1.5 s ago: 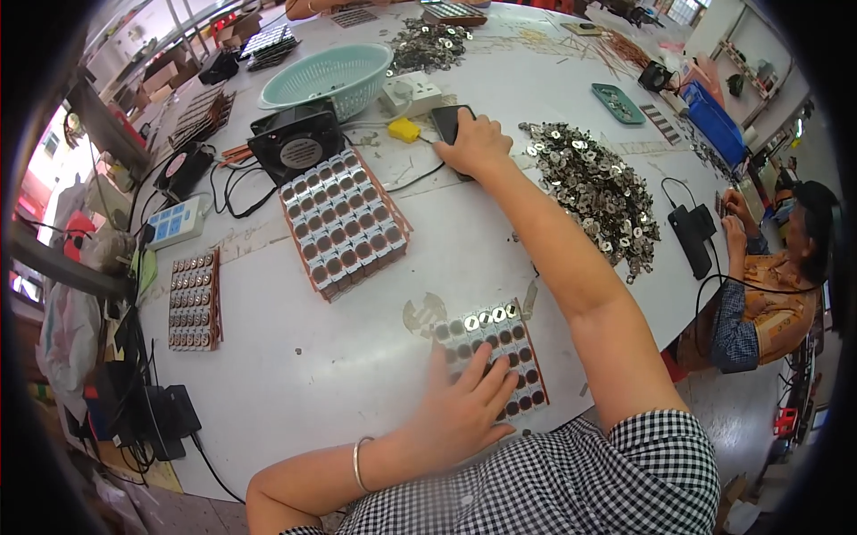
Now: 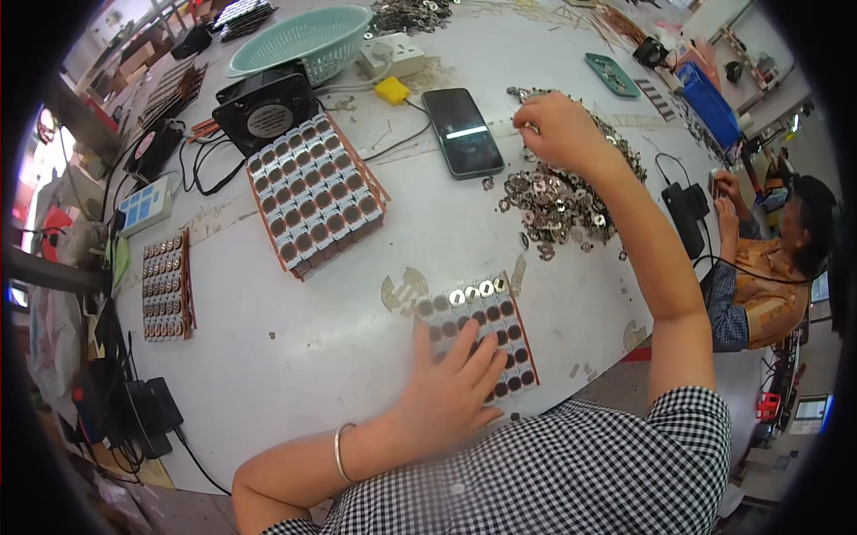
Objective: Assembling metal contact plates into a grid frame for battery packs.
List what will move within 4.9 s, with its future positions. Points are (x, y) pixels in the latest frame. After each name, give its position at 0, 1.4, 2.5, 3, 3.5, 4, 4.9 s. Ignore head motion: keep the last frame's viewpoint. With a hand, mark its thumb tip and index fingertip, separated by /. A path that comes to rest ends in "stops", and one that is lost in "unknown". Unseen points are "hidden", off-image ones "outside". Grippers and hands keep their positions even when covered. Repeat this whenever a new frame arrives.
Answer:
grid frame with round holes: (475, 341) (475, 341) (475, 341) (453, 380) (451, 379) (473, 374) (473, 374)
handful of metal contact plates: hidden hidden (548, 174) (539, 202) (514, 238) stops
left hand: (490, 414)/(498, 359) (489, 408)/(499, 355) (486, 406)/(494, 354) (459, 442)/(465, 391) (461, 442)/(461, 389) (463, 440)/(465, 386) (481, 437)/(486, 382)
right hand: (517, 132)/(514, 127) (508, 142)/(499, 143) (530, 184)/(535, 163) (516, 200)/(518, 192) (561, 244)/(558, 233) (567, 282)/(565, 268) (561, 325)/(561, 334)

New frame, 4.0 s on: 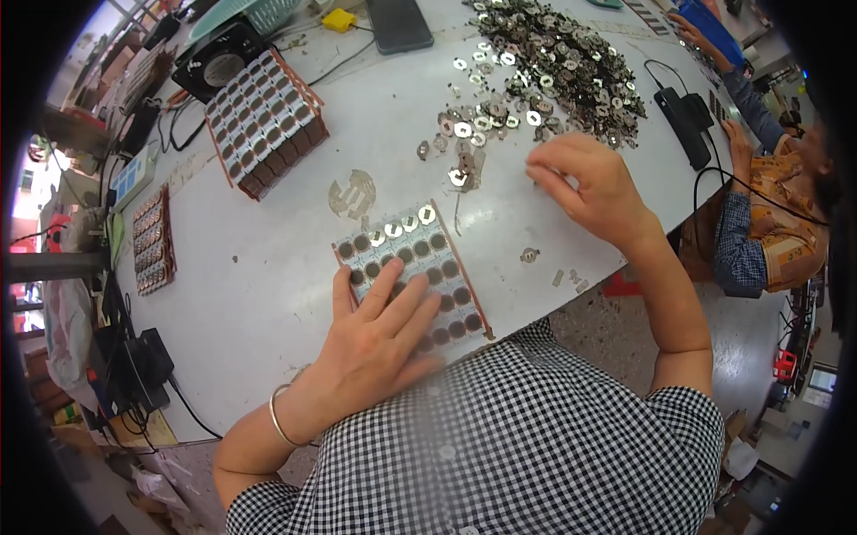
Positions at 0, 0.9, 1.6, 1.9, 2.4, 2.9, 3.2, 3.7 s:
round metal contact plate: hidden (536, 231) (532, 216) (520, 227) (410, 225) (402, 234) stops
left hand: (434, 365)/(429, 299) (453, 361)/(452, 294) (455, 362)/(455, 296) (458, 365)/(456, 294) (466, 360)/(456, 296) (470, 357)/(465, 290) stops
right hand: (538, 176)/(533, 160) (538, 227)/(540, 238) (540, 211)/(538, 196) (520, 229)/(523, 215) (416, 223)/(417, 218) (399, 231)/(400, 224) (402, 233)/(393, 222) (407, 244)/(384, 225)

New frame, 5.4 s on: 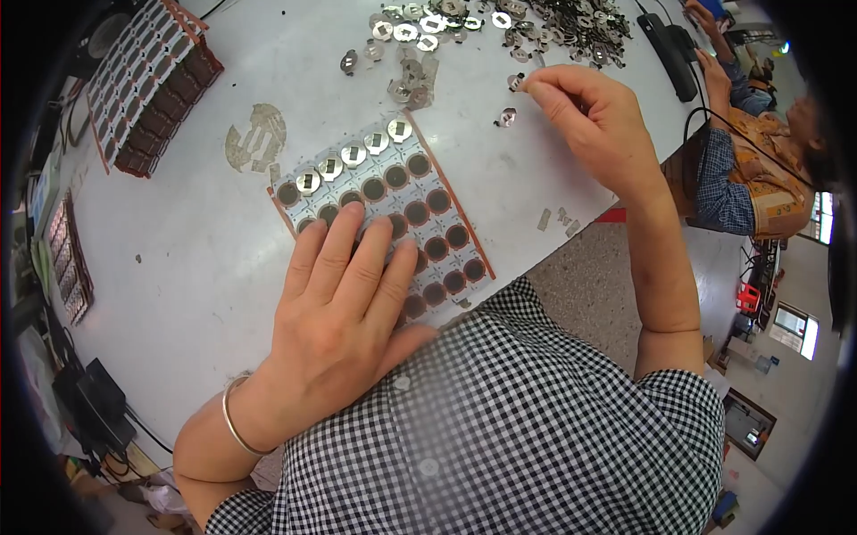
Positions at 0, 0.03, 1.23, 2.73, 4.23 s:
round metal contact plate: (516, 83) (516, 84) (299, 194) (267, 205) (267, 205)
round metal contact plate: hidden hidden hidden (431, 106) (381, 156)
right hand: (528, 109)/(518, 88) (530, 108)/(518, 85) (307, 185)/(298, 171) (448, 117)/(433, 88) (399, 160)/(377, 144)

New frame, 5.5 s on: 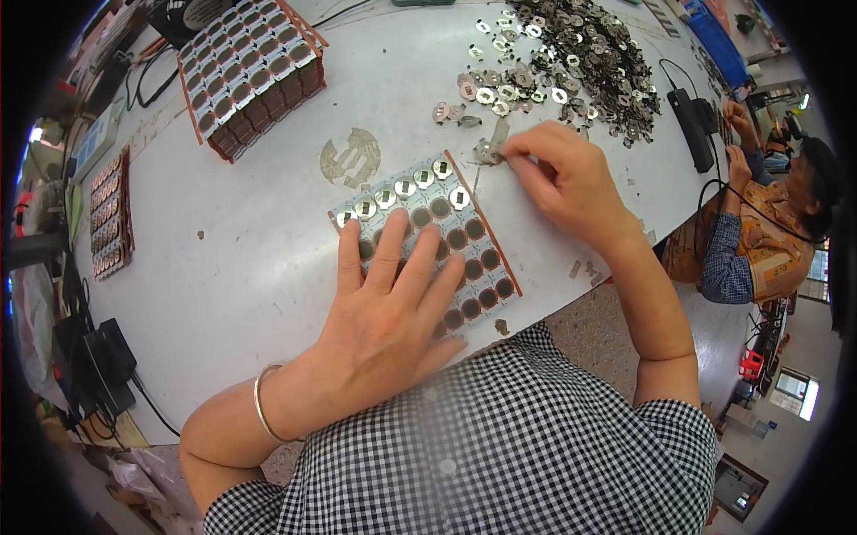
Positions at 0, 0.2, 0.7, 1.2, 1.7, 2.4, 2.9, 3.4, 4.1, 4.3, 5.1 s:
round metal contact plate: (487, 154) (489, 154) (543, 163) (543, 207) (543, 207) (558, 195) (543, 195) (500, 214) (446, 207) (446, 208) (429, 215)
right hand: (518, 164)/(513, 146) (520, 170)/(513, 147) (555, 161)/(543, 141) (572, 205)/(567, 184) (583, 172)/(577, 164) (558, 206)/(562, 185) (575, 171)/(557, 188) (504, 217)/(497, 207) (455, 202)/(450, 190) (456, 203)/(448, 189) (455, 225)/(436, 203)

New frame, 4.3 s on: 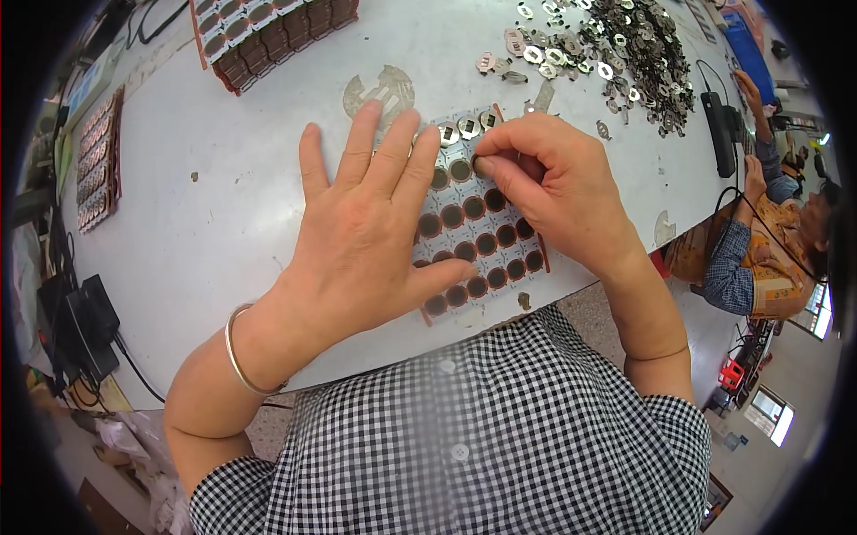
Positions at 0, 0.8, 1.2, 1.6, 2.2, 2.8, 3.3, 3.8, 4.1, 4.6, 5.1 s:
round metal contact plate: (479, 165) (461, 170) (483, 165) stops
round metal contact plate: (559, 124) (559, 124) (555, 122) (551, 119) (574, 125) (571, 137) (456, 175) (460, 173) (458, 172) (442, 175) (460, 170)
right hand: (489, 161)/(482, 145) (485, 184)/(471, 157) (546, 145)/(535, 114) (562, 129)/(552, 111) (583, 122)/(571, 109) (571, 135)/(556, 120) (465, 172)/(457, 155) (470, 169)/(466, 152) (473, 171)/(462, 155) (475, 187)/(449, 166) (605, 189)/(597, 168)

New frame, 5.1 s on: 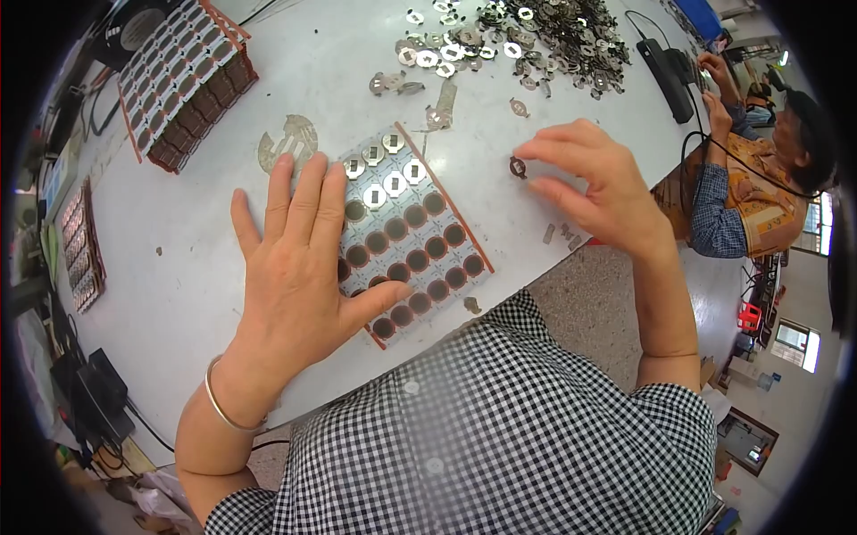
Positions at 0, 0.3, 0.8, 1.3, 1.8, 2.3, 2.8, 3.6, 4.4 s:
round metal contact plate: (518, 167) (517, 147) (503, 132) (448, 186) (361, 200) (358, 201) (355, 200) (358, 203) hidden
round metal contact plate: hidden hidden hidden hidden hidden hidden hidden (416, 95) (342, 209)
left hand: (391, 287)/(329, 167) (392, 287)/(327, 168) (395, 291)/(329, 172) (387, 278)/(329, 159) (374, 252)/(307, 154) (377, 251)/(308, 156) (363, 256)/(302, 164) (367, 257)/(303, 168) (379, 254)/(309, 158)
right hand: (540, 171)/(523, 152) (525, 150)/(515, 143) (508, 132)/(490, 119) (450, 191)/(426, 180) (369, 195)/(359, 186) (367, 202)/(348, 188) (376, 202)/(350, 184) (427, 85)/(422, 72) (359, 196)/(343, 195)

